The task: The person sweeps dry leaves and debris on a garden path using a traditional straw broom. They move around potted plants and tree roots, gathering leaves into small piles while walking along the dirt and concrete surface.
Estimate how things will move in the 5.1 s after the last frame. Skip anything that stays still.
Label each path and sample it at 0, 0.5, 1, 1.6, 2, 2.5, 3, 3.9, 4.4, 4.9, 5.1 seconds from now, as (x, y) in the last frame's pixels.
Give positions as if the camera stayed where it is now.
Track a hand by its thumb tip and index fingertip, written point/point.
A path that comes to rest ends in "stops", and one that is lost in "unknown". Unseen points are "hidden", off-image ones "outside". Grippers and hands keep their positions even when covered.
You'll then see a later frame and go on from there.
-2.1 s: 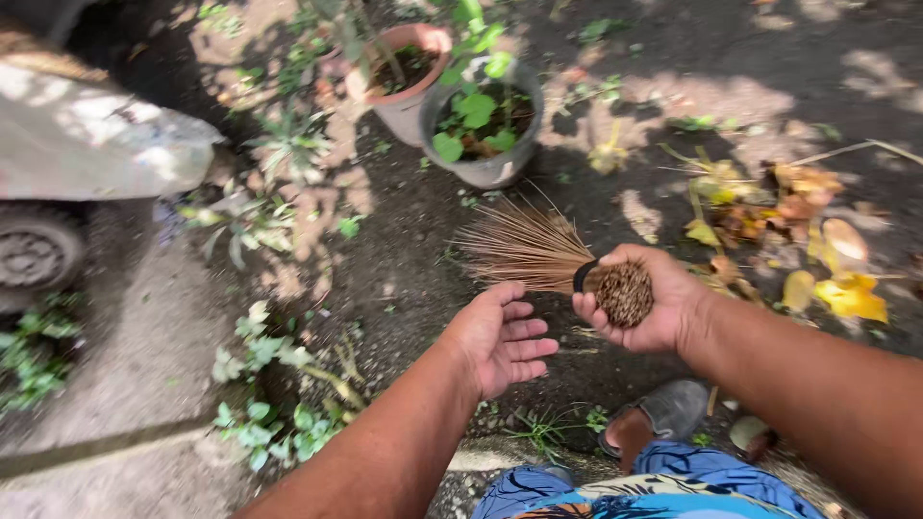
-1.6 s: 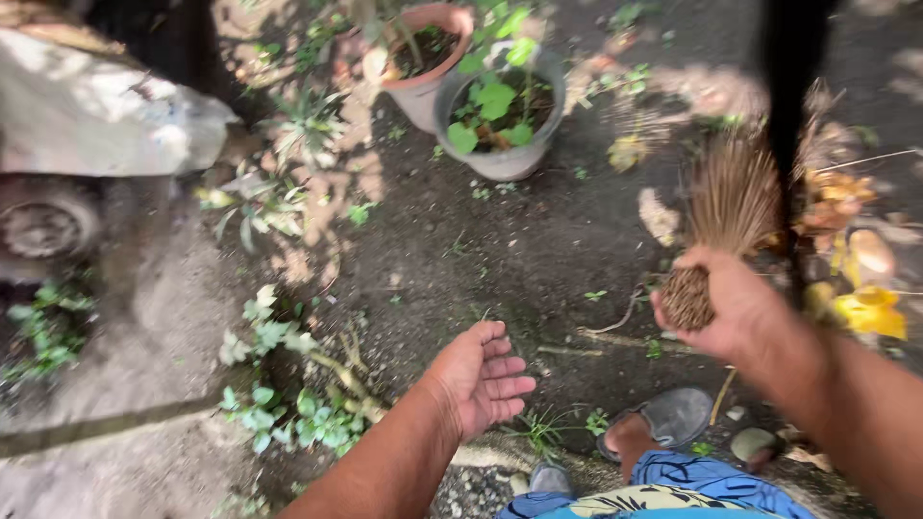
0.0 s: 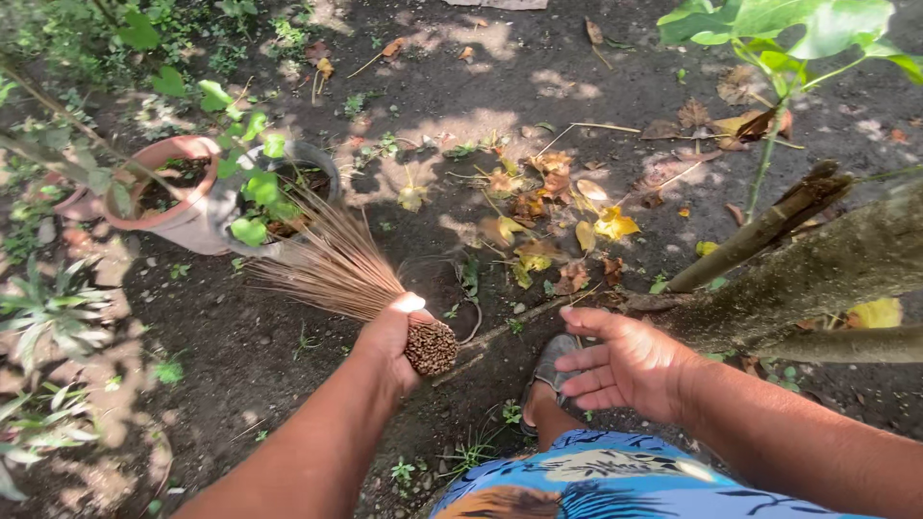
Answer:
straw broom: (368, 291) (470, 282) (443, 234) (310, 312) (343, 335) (268, 343) (421, 282) (458, 209) (530, 160) (577, 186) (585, 92)
pile of dry yellow and brown leaves: (555, 213) (555, 213) (555, 213) (555, 213) (555, 213) (555, 213) (555, 213) (555, 213) (555, 213) (555, 213) (591, 191)
green leafy sprig: (467, 277) (467, 277) (469, 248) (412, 299) (412, 299) (412, 299) (463, 279) (498, 249) stops
left hand: (424, 295)/(424, 306) (489, 295)/(497, 313) (461, 244)/(465, 258) (353, 313)/(359, 317) (330, 346)/(348, 352) (307, 362)/(313, 370) (415, 301)/(423, 313) (464, 208)/(476, 218) (525, 149)/(538, 162) (577, 138)/(592, 149) (561, 101)/(573, 121)
right hand: (568, 310)/(570, 333) (563, 286)/(555, 299) (602, 250)/(596, 270) (564, 241)/(562, 254) (547, 281)/(545, 293) (536, 286)/(532, 299) (551, 263)/(549, 272) (601, 219)/(596, 235) (640, 188)/(630, 201) (644, 184)/(632, 199) (657, 204)/(642, 218)

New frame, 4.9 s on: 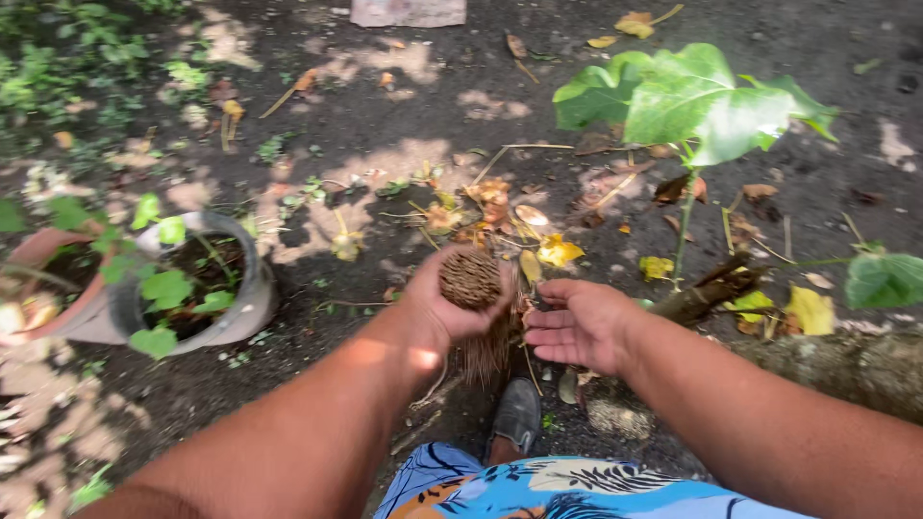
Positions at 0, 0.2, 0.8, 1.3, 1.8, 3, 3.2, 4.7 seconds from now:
straw broom: (476, 300) (461, 210) (413, 229) (271, 253) (217, 192) (313, 332) (399, 362) (358, 247)
pile of dry yellow and brown leaves: (493, 223) (517, 230) (506, 231) (461, 223) (461, 223) (461, 223) (461, 223) (444, 220)
left hand: (467, 246)/(485, 255) (435, 225)/(454, 242) (389, 231)/(412, 249) (246, 236)/(258, 263) (215, 215)/(220, 228) (276, 314)/(297, 341) (386, 297)/(397, 331) (359, 263)/(356, 277)
right hand: (546, 286)/(538, 297) (563, 307)/(552, 316) (589, 332)/(581, 339) (461, 313)/(458, 322) (417, 344)/(417, 350) (468, 372)/(463, 375) (510, 427)/(503, 428) (459, 347)/(453, 354)

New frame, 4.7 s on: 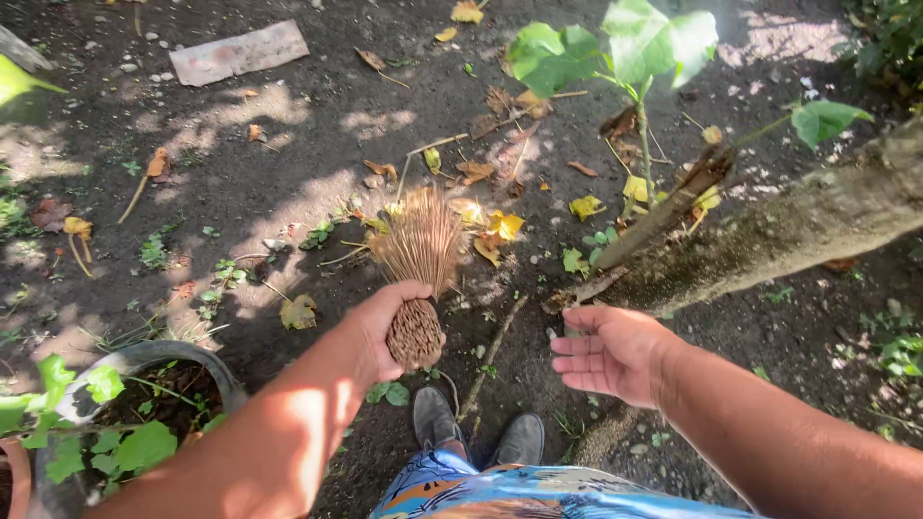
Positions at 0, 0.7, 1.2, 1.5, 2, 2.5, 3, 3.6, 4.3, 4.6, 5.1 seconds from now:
straw broom: (420, 274) (262, 328) (405, 213) (309, 281) (339, 243) (340, 274) (305, 280) (426, 175) (413, 183) (372, 286) (493, 151)
pile of dry yellow and brown leaves: (461, 223) (428, 208) (476, 173) (433, 189) (433, 189) (433, 189) (433, 189) (482, 152) (487, 137) (494, 136) (529, 119)
yellow-green leaf with long stem: (298, 311) (298, 311) (298, 311) (298, 311) (298, 311) (297, 295) (329, 242) stops
left hand: (430, 288)/(429, 303) (291, 321)/(296, 334) (402, 257)/(411, 265) (341, 289)/(347, 304) (352, 310)/(350, 313) (366, 313)/(363, 320) (348, 277)/(347, 289) (437, 225)/(438, 240) (424, 233)/(430, 243) (423, 263)/(431, 271) (500, 203)/(509, 216)
right hand: (572, 312)/(561, 325) (478, 244)/(476, 252) (512, 181)/(507, 195) (479, 182)/(478, 195) (487, 198)/(485, 212) (498, 214)/(502, 226) (493, 199)/(493, 213) (501, 190)/(500, 205) (505, 194)/(503, 210) (510, 197)/(507, 212) (524, 186)/(520, 200)

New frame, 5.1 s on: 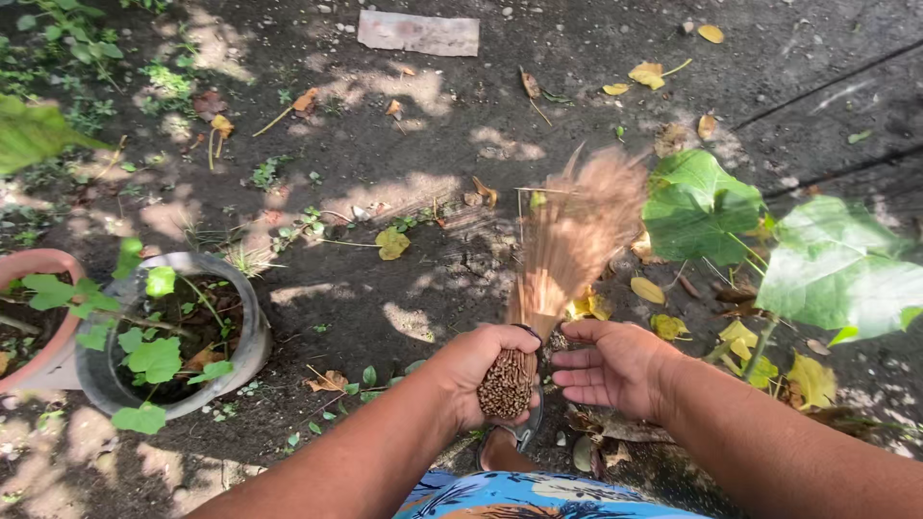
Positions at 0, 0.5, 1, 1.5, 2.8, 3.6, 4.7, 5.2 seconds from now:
straw broom: (552, 281) (561, 255) (440, 177) (362, 119) outside outside outside outside
pile of dry yellow and brown leaves: (613, 259) (637, 255) (564, 220) stops
left hand: (532, 340)/(534, 358) (522, 283)/(533, 298) (452, 192)/(451, 200) (372, 121)/(376, 140) outside outside outside outside
right hand: (572, 328)/(562, 336) (598, 288)/(584, 297) (558, 200)/(546, 212) (467, 133)/(461, 146) outside outside outside outside

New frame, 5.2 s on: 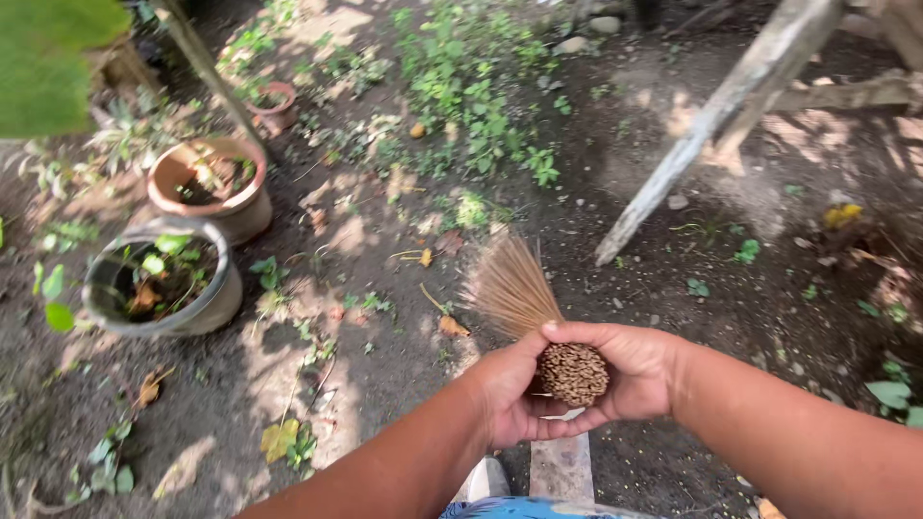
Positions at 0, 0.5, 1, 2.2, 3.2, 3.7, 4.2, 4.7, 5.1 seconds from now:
straw broom: (537, 320) (538, 280) (512, 393) (453, 266) hidden hidden (396, 167) (395, 159) (333, 182)
left hand: (550, 325)/(573, 361) (459, 382)/(455, 387) (464, 448)/(468, 458) (389, 314)/(397, 321) (351, 231)/(362, 236) (333, 205)/(345, 209) (334, 202)/(345, 209) (317, 200)/(328, 209) (297, 216)/(311, 225)
right hand: (549, 325)/(530, 364) (566, 300)/(568, 302) (571, 377)/(567, 382) (457, 287)/(466, 290) (411, 201)/(418, 212) (414, 143)/(416, 162) (412, 151)/(419, 157) (415, 160)/(421, 162) (363, 143)/(377, 165)

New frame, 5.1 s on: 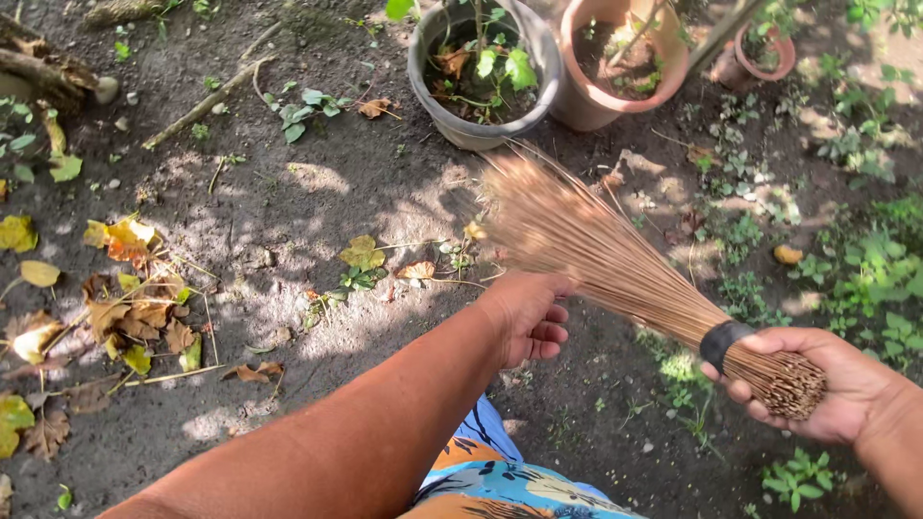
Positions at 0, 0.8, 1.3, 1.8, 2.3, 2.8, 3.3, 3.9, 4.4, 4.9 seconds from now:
straw broom: (649, 288) (566, 238) (797, 237) (802, 282) (871, 266) (909, 252) (869, 262) (836, 308) (917, 198) (891, 156)
left hand: (570, 284)/(565, 296) (515, 223)/(516, 240) (629, 244)/(627, 255) (742, 272)/(737, 281) (786, 273)/(779, 281) (871, 227)/(859, 243) (871, 248)/(863, 260) (818, 240)/(814, 266) (836, 208)/(824, 222) (880, 198)/(865, 210)
right hand: (742, 340)/(705, 350) (650, 246)/(632, 273) (857, 257)/(844, 272) outside/(900, 331) (887, 292)/(871, 302) outside outside (916, 342)/(882, 341) outside (916, 170)/(909, 173)

